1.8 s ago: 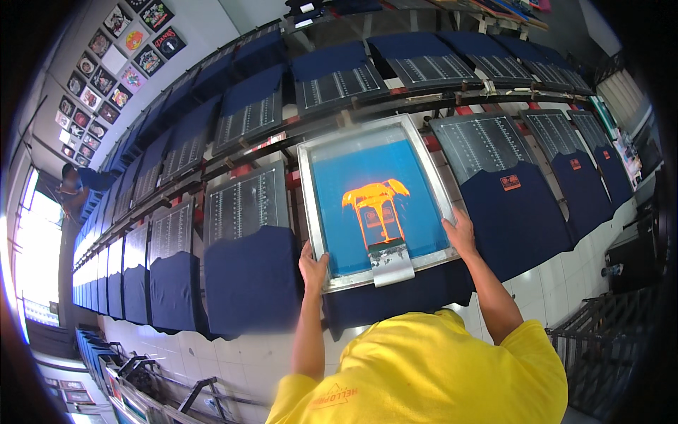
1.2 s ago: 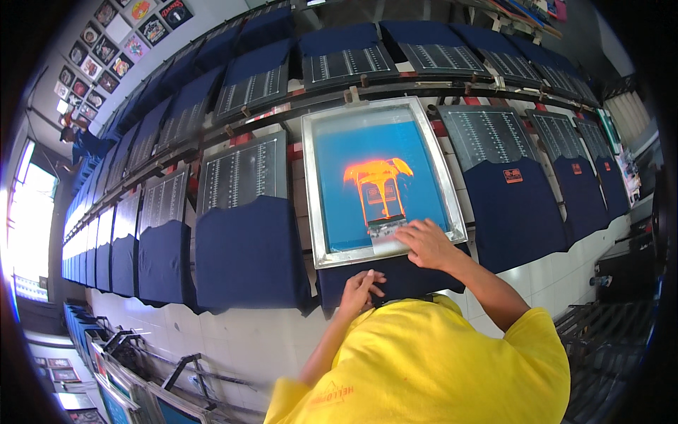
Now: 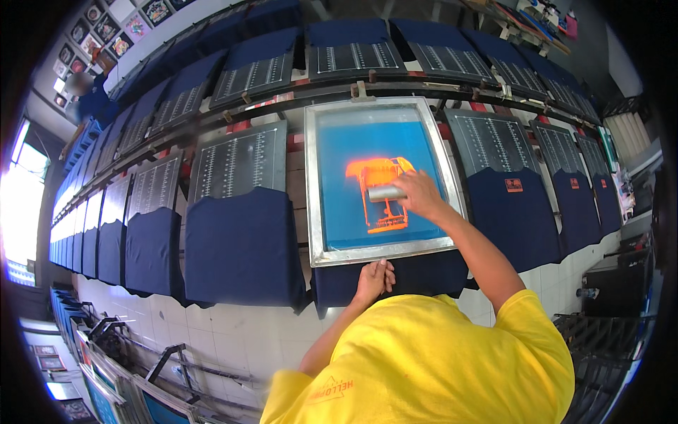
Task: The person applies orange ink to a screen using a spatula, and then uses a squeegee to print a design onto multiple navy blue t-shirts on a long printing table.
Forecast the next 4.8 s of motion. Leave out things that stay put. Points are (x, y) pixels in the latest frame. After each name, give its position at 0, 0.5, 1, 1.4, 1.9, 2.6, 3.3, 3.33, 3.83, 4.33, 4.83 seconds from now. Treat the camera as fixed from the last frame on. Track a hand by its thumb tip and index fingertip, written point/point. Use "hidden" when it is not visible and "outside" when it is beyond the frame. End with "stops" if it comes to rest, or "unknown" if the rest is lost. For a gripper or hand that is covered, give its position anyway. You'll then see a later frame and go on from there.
metal-handled squeegee: (388, 192) (390, 241) (393, 245) (389, 245) (389, 245) (389, 234) (380, 184) (380, 189) (386, 212) (380, 169) (388, 226)
left hand: (384, 258)/(391, 270) (382, 263)/(388, 269) (349, 268)/(356, 259) (322, 229)/(302, 214) (321, 228)/(301, 213) (377, 248)/(382, 233) (362, 191)/(367, 178) (363, 195)/(369, 183) (373, 225)/(377, 211) (365, 168)/(368, 165) (372, 239)/(380, 223)
right hand: (400, 200)/(395, 189) (406, 258)/(400, 239) (434, 226)/(441, 210) (444, 207)/(455, 201) (444, 209)/(454, 203) (406, 244)/(399, 233) (393, 188)/(390, 183) (394, 192)/(391, 187) (399, 216)/(396, 209) (396, 174)/(393, 169) (405, 230)/(399, 220)

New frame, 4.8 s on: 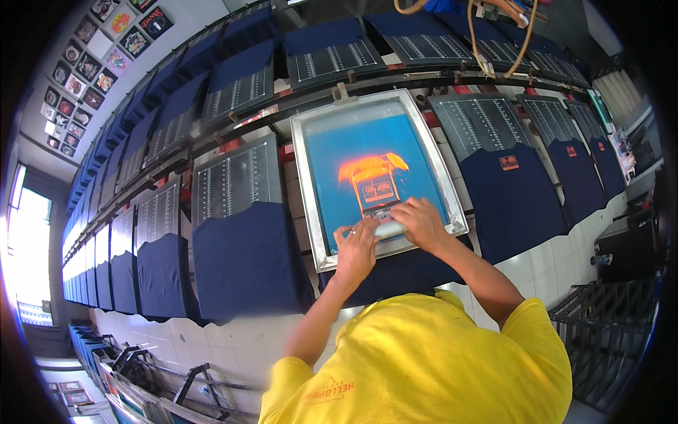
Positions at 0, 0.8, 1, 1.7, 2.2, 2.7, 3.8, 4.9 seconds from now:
aluminium printing screen with blue mesh: (374, 177) (371, 178) (372, 177) (374, 176) (374, 176) (337, 194) (234, 216) (234, 214)
metal-handled squeegee: (386, 223) (393, 238) (392, 239) (388, 242) (393, 242) (364, 267) (254, 266) (258, 268)
left hand: (371, 238)/(377, 221) (338, 238)/(323, 221) (329, 235)/(305, 221) (323, 233)/(303, 222) (322, 233)/(303, 221) (288, 259)/(271, 241) (206, 257)/(201, 246) (212, 255)/(206, 246)
right hand: (403, 225)/(396, 215) (440, 209)/(448, 195) (450, 198)/(459, 192) (443, 195)/(454, 187) (446, 197)/(455, 188) (427, 216)/(437, 201) (304, 229)/(318, 216) (306, 228)/(316, 221)

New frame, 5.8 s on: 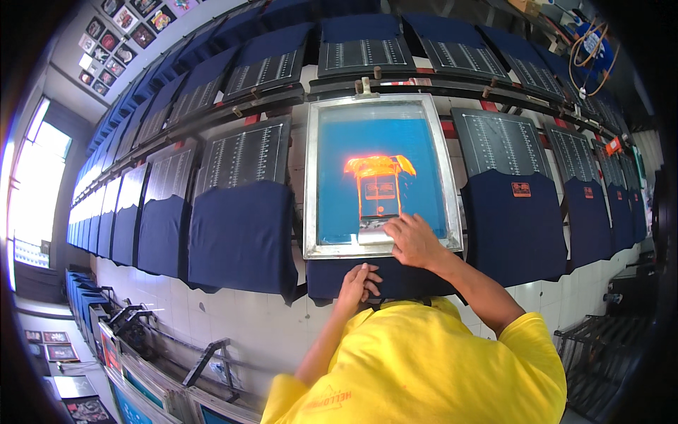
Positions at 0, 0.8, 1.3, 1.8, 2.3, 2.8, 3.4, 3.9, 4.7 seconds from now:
metal-handled squeegee: (378, 230) (379, 164) (384, 225) (384, 242) (385, 241) (385, 243) (382, 232) (381, 231) (381, 192)
left hand: (363, 264)/(373, 268) (376, 256)/(385, 268) (376, 256)/(386, 268) (373, 271)/(384, 268) (317, 231)/(302, 217) (318, 230)/(310, 219) (364, 253)/(368, 238) (366, 244)/(370, 227) (362, 199)/(367, 184)
right hand: (396, 247)/(388, 231) (393, 169)/(387, 159) (400, 237)/(393, 220) (393, 265)/(393, 243) (447, 210)/(459, 202) (446, 210)/(456, 205) (402, 255)/(393, 237) (396, 239)/(391, 227) (393, 193)/(389, 184)

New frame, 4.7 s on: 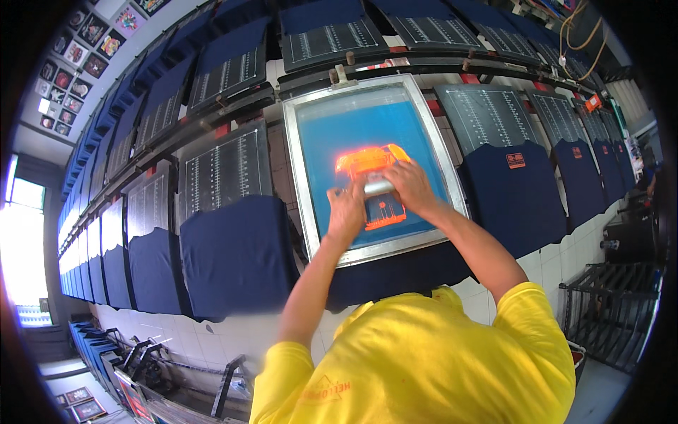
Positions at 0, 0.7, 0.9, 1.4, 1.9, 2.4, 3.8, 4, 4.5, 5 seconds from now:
aluminium printing screen with blue mesh: (372, 169) (372, 169) (372, 169) (372, 169) (372, 169) (372, 168) (341, 184) (293, 207) (253, 255) (235, 230)
metal-handled squeegee: (378, 185) (384, 213) (374, 179) (378, 178) (392, 236) (395, 233) (360, 266) (319, 292) (293, 326) (259, 298)
left hand: (360, 196)/(363, 180) (367, 230)/(372, 211) (356, 191)/(361, 176) (358, 192)/(365, 176) (382, 259)/(383, 243) (336, 235)/(319, 217) (280, 261)/(262, 244) (245, 298)/(226, 284) (236, 344)/(217, 334) (204, 297)/(191, 284)
right hand: (392, 185)/(387, 177) (400, 217)/(393, 207) (389, 181)/(385, 174) (394, 183)/(390, 172) (404, 253)/(400, 234) (442, 213)/(449, 198) (424, 212)/(436, 196) (379, 233)/(389, 210) (327, 259)/(331, 235) (302, 254)/(312, 232)

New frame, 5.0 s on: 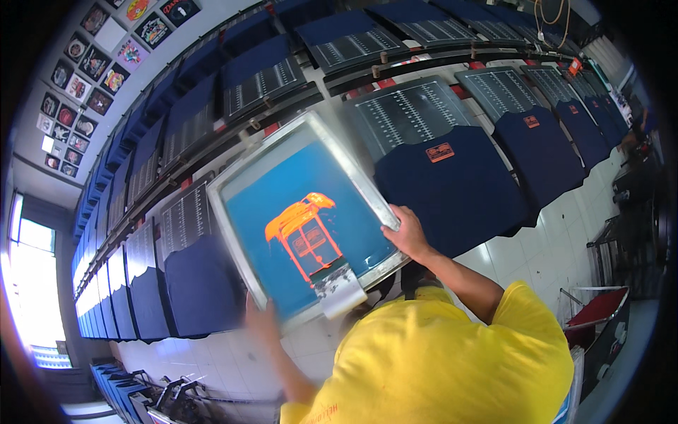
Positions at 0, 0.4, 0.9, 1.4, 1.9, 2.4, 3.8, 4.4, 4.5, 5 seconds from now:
aluminium printing screen with blue mesh: (304, 220) (304, 209) (298, 198) (295, 195) (295, 196) (295, 196) (287, 200) stops
metal-handled squeegee: (338, 289) (332, 272) (325, 254) (322, 252) (322, 252) (325, 252) (313, 249) (296, 188) (293, 183) (295, 198)
left hand: (268, 303)/(250, 291) (264, 269)/(248, 257) (258, 254)/(246, 244) (257, 251)/(245, 241) (259, 252)/(245, 242) (260, 252)/(245, 242) (287, 281)/(298, 280) (311, 269)/(324, 276) stops
right hand: (383, 228)/(389, 206) (383, 222)/(392, 204) (373, 205)/(382, 189) (370, 203)/(379, 187) (369, 204)/(379, 188) (370, 203)/(380, 187) (332, 267)/(314, 251) (305, 195)/(300, 183) (303, 189)/(298, 180) (305, 202)/(298, 193)

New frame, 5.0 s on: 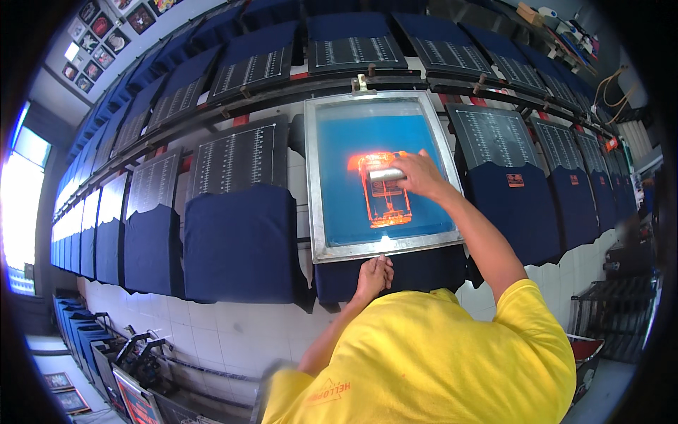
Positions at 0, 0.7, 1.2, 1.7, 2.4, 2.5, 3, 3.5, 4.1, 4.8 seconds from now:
metal-handled squeegee: (387, 175) (392, 238) (392, 237) (391, 241) (392, 234) (392, 232) (391, 231) (385, 189) (393, 232) (384, 158)
left hand: (382, 254)/(390, 266) (381, 262)/(389, 264) (317, 222)/(300, 210) (322, 224)/(302, 213) (381, 257)/(382, 236) (380, 247)/(382, 228) (378, 245)/(384, 228) (368, 200)/(374, 186) (381, 248)/(384, 232) (368, 159)/(371, 154)
right hand: (398, 182)/(394, 171) (402, 260)/(402, 238) (448, 201)/(459, 194) (447, 203)/(456, 198) (412, 252)/(402, 232) (410, 245)/(402, 227) (407, 239)/(402, 228) (398, 189)/(394, 184) (407, 236)/(402, 228) (397, 161)/(398, 158)

